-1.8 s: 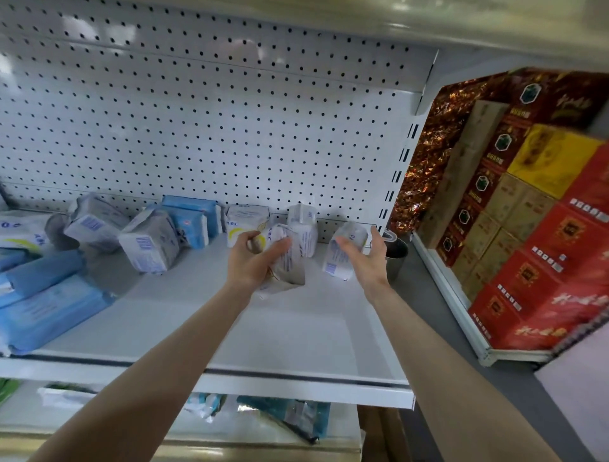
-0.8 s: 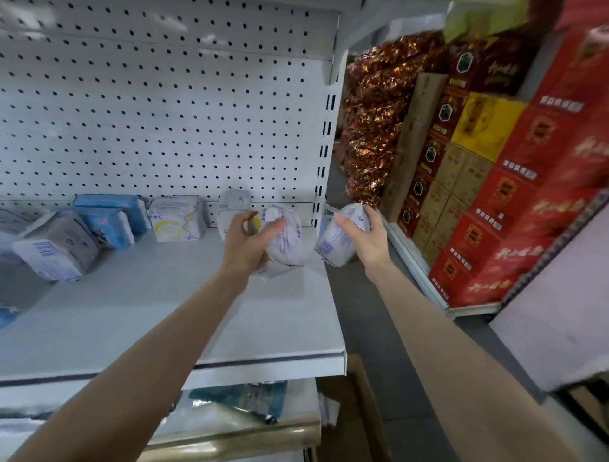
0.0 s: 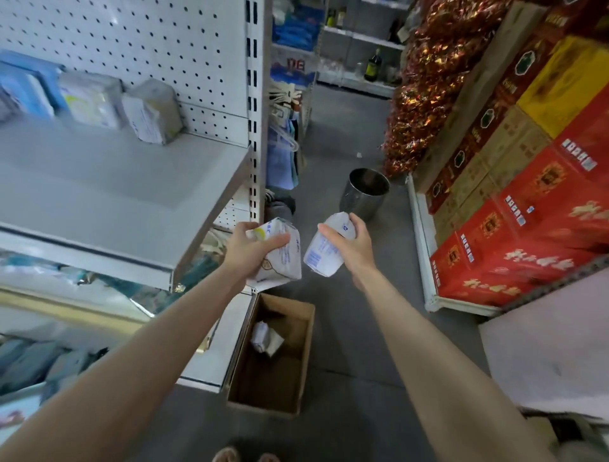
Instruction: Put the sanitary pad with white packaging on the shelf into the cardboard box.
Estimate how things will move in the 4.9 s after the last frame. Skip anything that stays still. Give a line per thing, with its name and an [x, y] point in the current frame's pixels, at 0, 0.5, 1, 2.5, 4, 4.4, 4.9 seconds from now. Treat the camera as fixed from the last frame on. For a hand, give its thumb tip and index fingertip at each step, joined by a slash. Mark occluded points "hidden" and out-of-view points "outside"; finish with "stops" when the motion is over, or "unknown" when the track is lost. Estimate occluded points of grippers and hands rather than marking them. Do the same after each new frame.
white sanitary pad pack: [276, 252] [279, 396] stops
white sanitary pad pack: [328, 245] [283, 370] stops
white sanitary pad pack: [93, 99] [93, 99] [93, 99] [104, 109] [234, 155] [284, 249] [283, 377]
white sanitary pad pack: [152, 111] [152, 111] [152, 111] [136, 114] [306, 159] [338, 230] [310, 338]
left hand: [287, 234]/[260, 223] [272, 227]/[252, 227] [145, 146]/[131, 146] [94, 91]/[81, 93] [228, 109]/[221, 123] [273, 206]/[250, 216] [278, 246]/[262, 253]
right hand: [315, 226]/[342, 214] [311, 227]/[329, 221] [221, 139]/[233, 142] [121, 103]/[136, 98] [306, 126]/[328, 122] [328, 208]/[340, 199] [323, 231]/[338, 229]

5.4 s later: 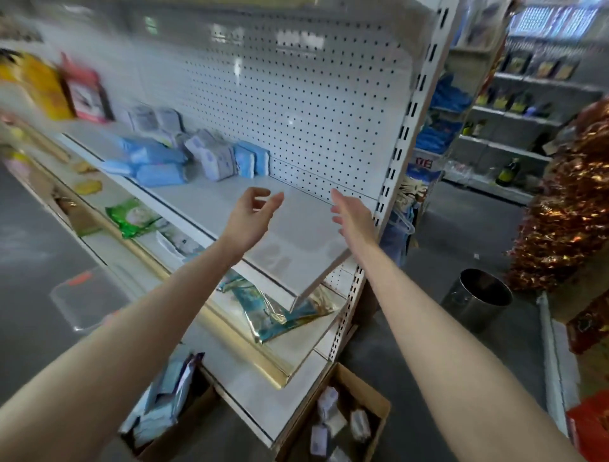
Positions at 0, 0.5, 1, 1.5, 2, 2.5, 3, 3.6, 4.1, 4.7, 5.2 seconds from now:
white sanitary pad pack: [142, 118] [142, 118] [142, 118] [142, 118] [142, 118] [142, 118] [146, 121] [165, 130] [148, 119] [99, 75] outside
white sanitary pad pack: [168, 120] [168, 120] [168, 120] [168, 120] [168, 120] [168, 120] [174, 123] [196, 135] [170, 129] [106, 97] outside
left hand: [281, 190]/[273, 193] [52, 122]/[52, 128] outside outside outside [19, 56]/[27, 61] [83, 82]/[92, 88] [118, 96]/[119, 94] [89, 79]/[94, 77] outside outside
right hand: [331, 189]/[328, 204] [136, 112]/[140, 122] outside outside outside [36, 56]/[33, 60] [96, 79]/[118, 89] [124, 87]/[153, 100] [101, 76]/[108, 82] outside outside

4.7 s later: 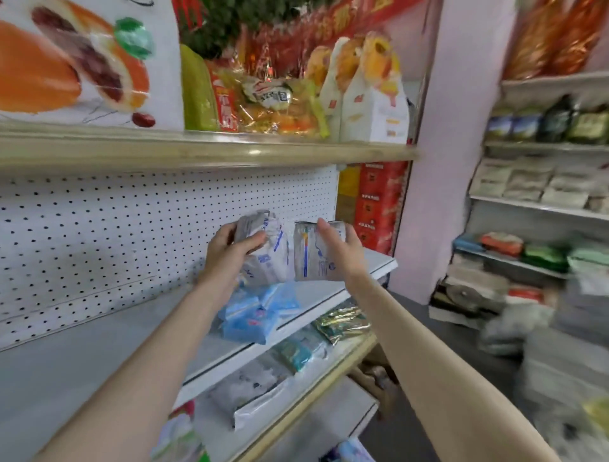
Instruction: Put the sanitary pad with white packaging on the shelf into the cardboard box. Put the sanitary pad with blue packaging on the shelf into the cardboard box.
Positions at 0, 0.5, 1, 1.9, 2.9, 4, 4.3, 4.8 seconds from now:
white sanitary pad pack: [264, 248] [516, 271] [569, 255] [442, 213] [398, 273] hidden hidden hidden
white sanitary pad pack: [317, 251] [588, 277] outside [467, 217] [399, 268] hidden hidden hidden
left hand: [265, 233]/[255, 221] [575, 258]/[551, 247] outside/[580, 231] [464, 200]/[458, 199] [417, 245]/[406, 250] [422, 194]/[411, 195] [420, 194]/[408, 194] [408, 225]/[397, 227]
right hand: [322, 217]/[340, 217] outside outside [484, 197]/[482, 202] [415, 240]/[414, 242] [418, 191]/[408, 194] [412, 187]/[402, 189] [387, 207]/[377, 211]

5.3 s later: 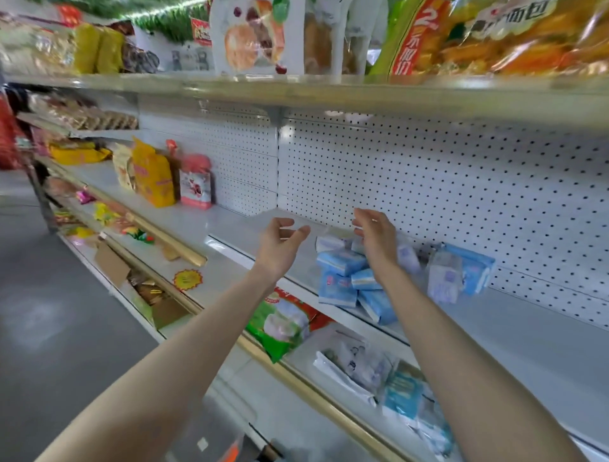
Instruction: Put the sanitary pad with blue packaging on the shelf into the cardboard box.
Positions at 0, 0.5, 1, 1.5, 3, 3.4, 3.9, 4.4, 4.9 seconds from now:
blue sanitary pad pack: [342, 261] [342, 261] [352, 266] [354, 253] [185, 419] stops
blue sanitary pad pack: [366, 279] [366, 279] [378, 276] [370, 258] [84, 313] stops
blue sanitary pad pack: [378, 305] [378, 305] [378, 305] [378, 305] [378, 305] [378, 305] [378, 305] [378, 305] [388, 297]
left hand: [307, 224]/[296, 221] [327, 220]/[319, 218] [345, 246]/[337, 240] [337, 238]/[336, 227] [156, 252]/[163, 248] [173, 228]/[181, 225] [237, 227]/[245, 225] [318, 251]/[317, 247] [339, 272]/[325, 256]
right hand: [355, 209]/[357, 212] [370, 219]/[375, 225] [372, 244]/[394, 251] [369, 248]/[390, 244] [180, 262]/[202, 263] [204, 244]/[218, 247] [269, 249]/[279, 251] [359, 272]/[380, 278] [362, 275]/[410, 293]

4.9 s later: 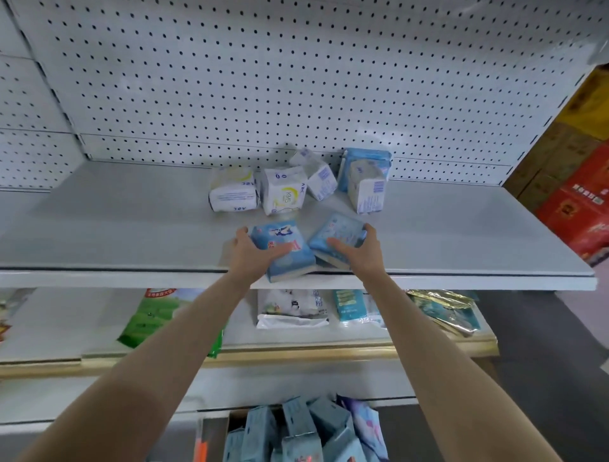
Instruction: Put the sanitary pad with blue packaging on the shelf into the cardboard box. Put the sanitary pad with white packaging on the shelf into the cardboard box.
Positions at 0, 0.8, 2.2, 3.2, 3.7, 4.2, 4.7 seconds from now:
blue sanitary pad pack: [284, 248] [260, 224] outside outside hidden hidden hidden
blue sanitary pad pack: [337, 238] [317, 209] outside outside hidden hidden hidden
left hand: [290, 243]/[248, 226] [257, 220]/[245, 209] outside outside [116, 238]/[112, 229] [225, 186]/[210, 185] [243, 178]/[223, 179]
right hand: [321, 234]/[359, 225] [306, 218]/[326, 201] outside outside/[24, 339] [227, 236]/[242, 235] [287, 188]/[306, 185] [262, 181]/[299, 170]

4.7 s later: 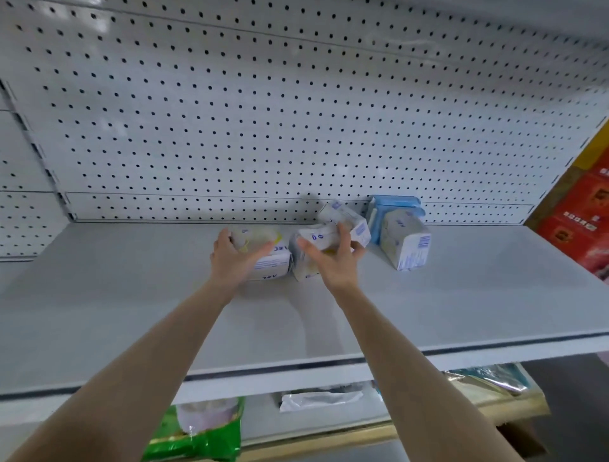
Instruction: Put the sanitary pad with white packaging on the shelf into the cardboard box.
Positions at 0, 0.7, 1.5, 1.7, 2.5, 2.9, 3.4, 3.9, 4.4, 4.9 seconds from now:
white sanitary pad pack: [261, 253] [257, 246] outside outside outside outside outside outside outside outside
white sanitary pad pack: [316, 251] [331, 252] outside hidden outside outside outside outside outside outside
left hand: [277, 238]/[248, 238] [276, 243]/[236, 235] outside unknown
right hand: [298, 240]/[336, 222] [330, 240]/[353, 230] outside unknown

